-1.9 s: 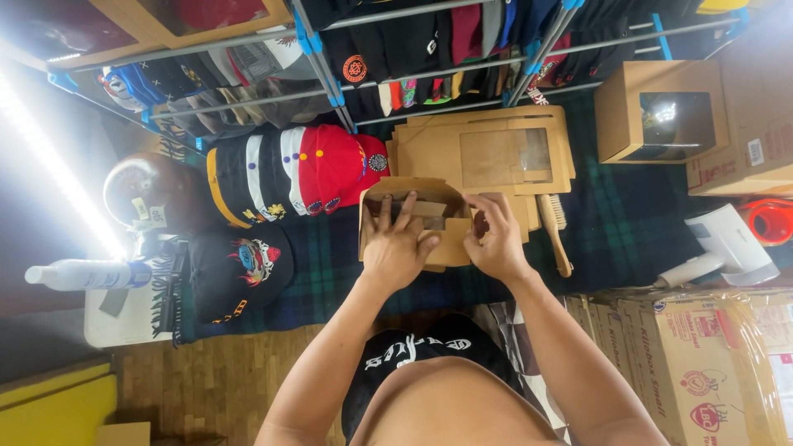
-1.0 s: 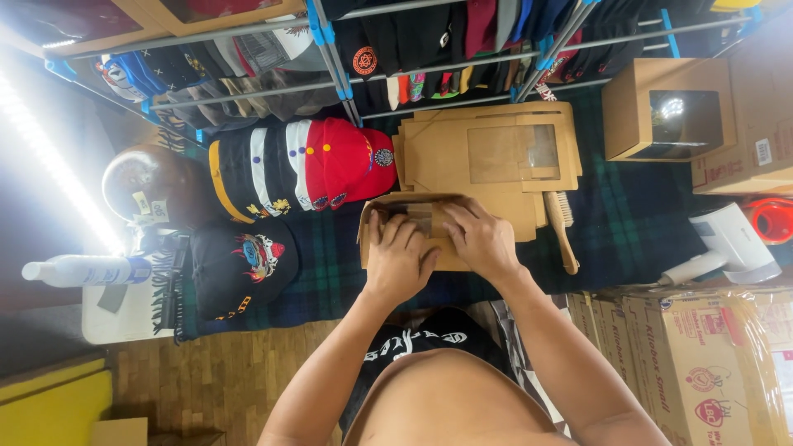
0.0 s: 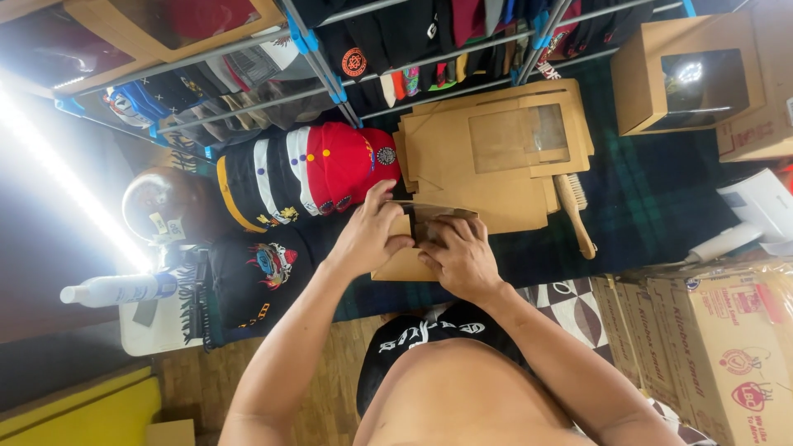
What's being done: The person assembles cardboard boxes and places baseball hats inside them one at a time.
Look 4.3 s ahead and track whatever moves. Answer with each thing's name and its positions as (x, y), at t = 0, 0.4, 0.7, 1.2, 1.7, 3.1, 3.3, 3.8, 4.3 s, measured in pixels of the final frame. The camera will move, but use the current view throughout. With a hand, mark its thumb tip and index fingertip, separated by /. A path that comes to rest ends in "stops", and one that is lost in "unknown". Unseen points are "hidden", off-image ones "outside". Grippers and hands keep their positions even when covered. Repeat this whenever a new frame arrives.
cardboard window box: (424, 242) (422, 240) (422, 237) (392, 245) (395, 245) (403, 246) (406, 247) (402, 241) (397, 196)
left hand: (413, 244)/(397, 216) (414, 239)/(400, 223) (425, 279)/(417, 235) (367, 247)/(387, 235) (394, 245)/(388, 217) (406, 241)/(395, 218) (407, 242)/(396, 219) (444, 262)/(392, 221) (361, 290)/(318, 240)
right hand: (416, 255)/(421, 248) (437, 235)/(451, 217) (456, 218)/(453, 213) (393, 278)/(416, 253) (397, 231)/(402, 205) (406, 223)/(405, 220) (403, 224)/(402, 217) (445, 206)/(431, 209) (455, 232)/(436, 220)

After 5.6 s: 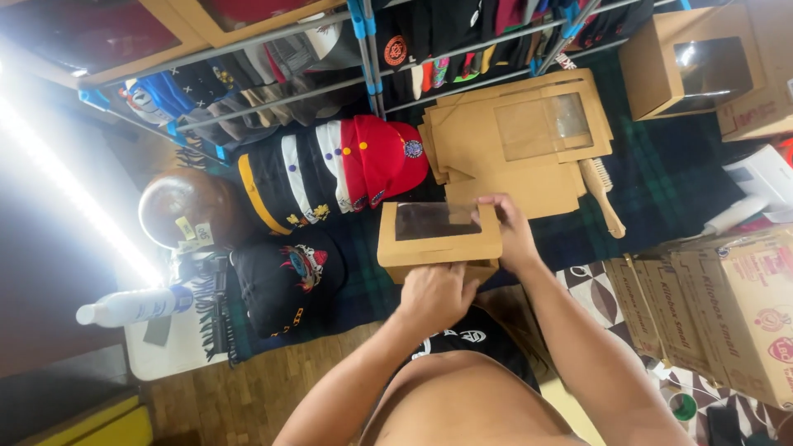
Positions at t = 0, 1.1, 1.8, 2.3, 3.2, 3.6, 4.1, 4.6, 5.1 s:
cardboard window box: (439, 239) (385, 228) (389, 218) (390, 249) (384, 233) (388, 241) (403, 238) stops
black cap with flame embroidery: (289, 280) (289, 280) (289, 280) (288, 270) (341, 297) (384, 210) (386, 208) (391, 234) (388, 243)
left hand: (475, 284)/(459, 263) (338, 231)/(335, 208) (347, 238)/(330, 205) (288, 287)/(250, 293) (259, 276)/(268, 264) (341, 227)/(336, 219) (360, 267)/(358, 206) (345, 249)/(354, 232) (364, 269)/(358, 257)
right hand: (474, 219)/(483, 199) (439, 211)/(442, 200) (447, 221)/(450, 214) (422, 228)/(447, 217) (381, 296)/(372, 284) (428, 243)/(424, 228) (440, 234)/(436, 231) (453, 250)/(437, 242) (448, 247)/(435, 234)

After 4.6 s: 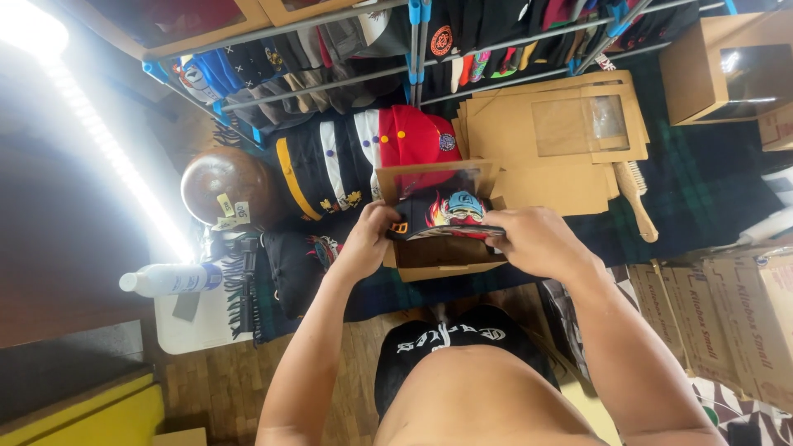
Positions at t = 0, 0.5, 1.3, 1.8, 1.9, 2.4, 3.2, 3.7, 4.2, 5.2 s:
cardboard window box: (441, 229) (440, 232) (448, 241) (428, 207) (437, 220) (436, 216) (437, 211) (439, 216) (436, 214) (440, 210)
left hand: (383, 234)/(394, 218) (401, 255)/(394, 243) (392, 269)/(402, 217) (403, 220)/(361, 189) (406, 218)/(365, 182) (372, 226)/(382, 201) (401, 248)/(397, 240) (395, 257)/(401, 250) (452, 257)/(435, 254) (449, 249)/(438, 249)
right hand: (497, 239)/(480, 230) (490, 236)/(477, 223) (497, 230)/(510, 209) (465, 220)/(468, 197) (466, 211)/(470, 202) (474, 232)/(474, 204) (484, 225)/(479, 220) (487, 235)/(481, 228) (483, 236)/(479, 227) (483, 229)/(482, 220)

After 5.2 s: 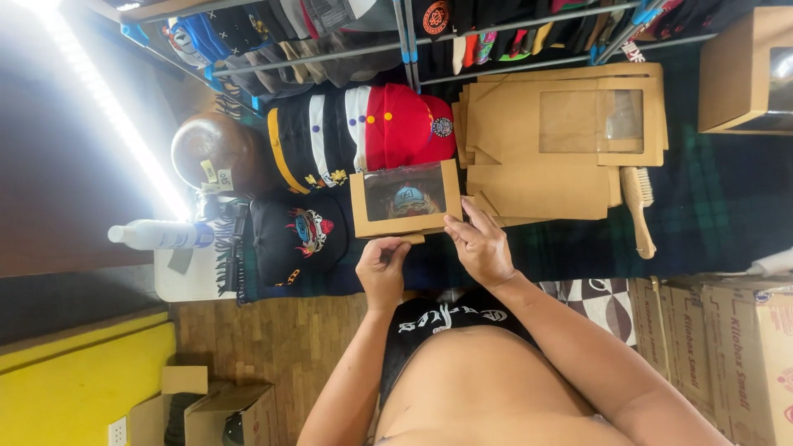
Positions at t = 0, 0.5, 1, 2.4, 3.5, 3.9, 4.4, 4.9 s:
left hand: (410, 242)/(399, 240) (408, 241)/(403, 238) (407, 238)/(402, 241) (404, 234)/(394, 236) (402, 246)/(399, 235) (402, 245)/(409, 172) (400, 254)/(407, 180) (404, 249)/(407, 183)
right hand: (448, 225)/(446, 217) (448, 226)/(445, 218) (448, 226)/(445, 218) (446, 226)/(446, 218) (418, 237)/(424, 236) (419, 236)/(420, 234) (421, 231)/(426, 228) (432, 224)/(435, 222)

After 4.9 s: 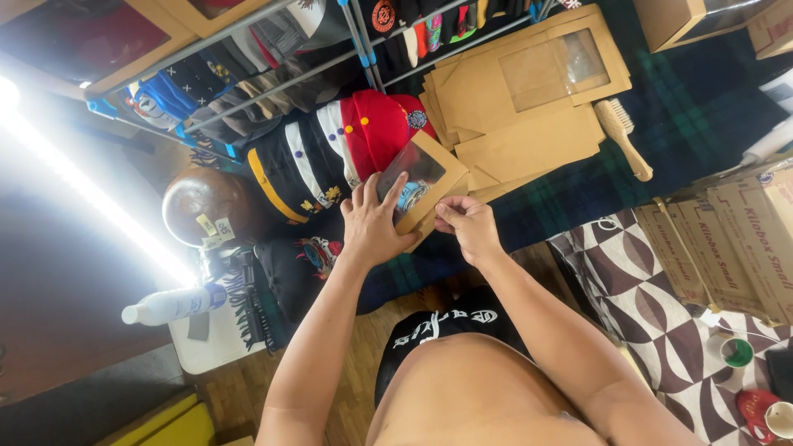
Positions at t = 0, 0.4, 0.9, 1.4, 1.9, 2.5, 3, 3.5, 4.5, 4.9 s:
cardboard window box: (413, 192) (416, 192) (417, 190) (417, 190) (426, 194) (431, 203) (683, 49) outside stops
black cap with flame embroidery: (410, 193) (412, 192) (415, 192) (415, 193) (425, 192) (440, 194) (743, 27) outside hidden hidden
left hand: (421, 236)/(405, 171) (429, 228)/(402, 167) (431, 227)/(404, 170) (432, 233)/(406, 172) (439, 239)/(403, 174) (435, 247)/(374, 219) (691, 109)/(696, 38) (762, 4)/outside (440, 236)/(430, 219) (396, 267)/(387, 250)
right hand: (439, 205)/(441, 203) (442, 203)/(442, 201) (444, 199)/(443, 198) (441, 202)/(445, 194) (449, 184)/(482, 149) (503, 204)/(511, 171) outside outside (550, 147)/(583, 123) (565, 131)/(583, 121)

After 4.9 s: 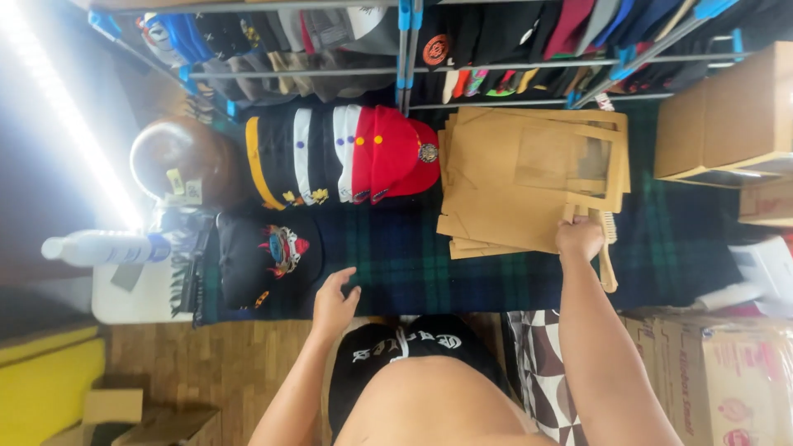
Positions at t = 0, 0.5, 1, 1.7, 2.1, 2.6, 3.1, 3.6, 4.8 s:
cardboard window box: (530, 183) (547, 197) (530, 191) (563, 206) (580, 223) (491, 237) (508, 235) (510, 243) (500, 227)
left hand: (357, 290)/(354, 270) (472, 230)/(452, 198) (582, 256)/(571, 192) (594, 286)/(586, 217) (561, 269)/(548, 265) (482, 265)/(468, 263) (505, 276)/(536, 245) (521, 261)/(506, 253) (522, 265)/(503, 247)
right hand: (559, 217)/(578, 214) (606, 231)/(606, 233) (570, 220)/(597, 199) (586, 200)/(585, 185) (617, 194)/(609, 185) (529, 221)/(529, 215) (541, 212)/(536, 199) (592, 234)/(565, 186) (516, 226)/(534, 202)

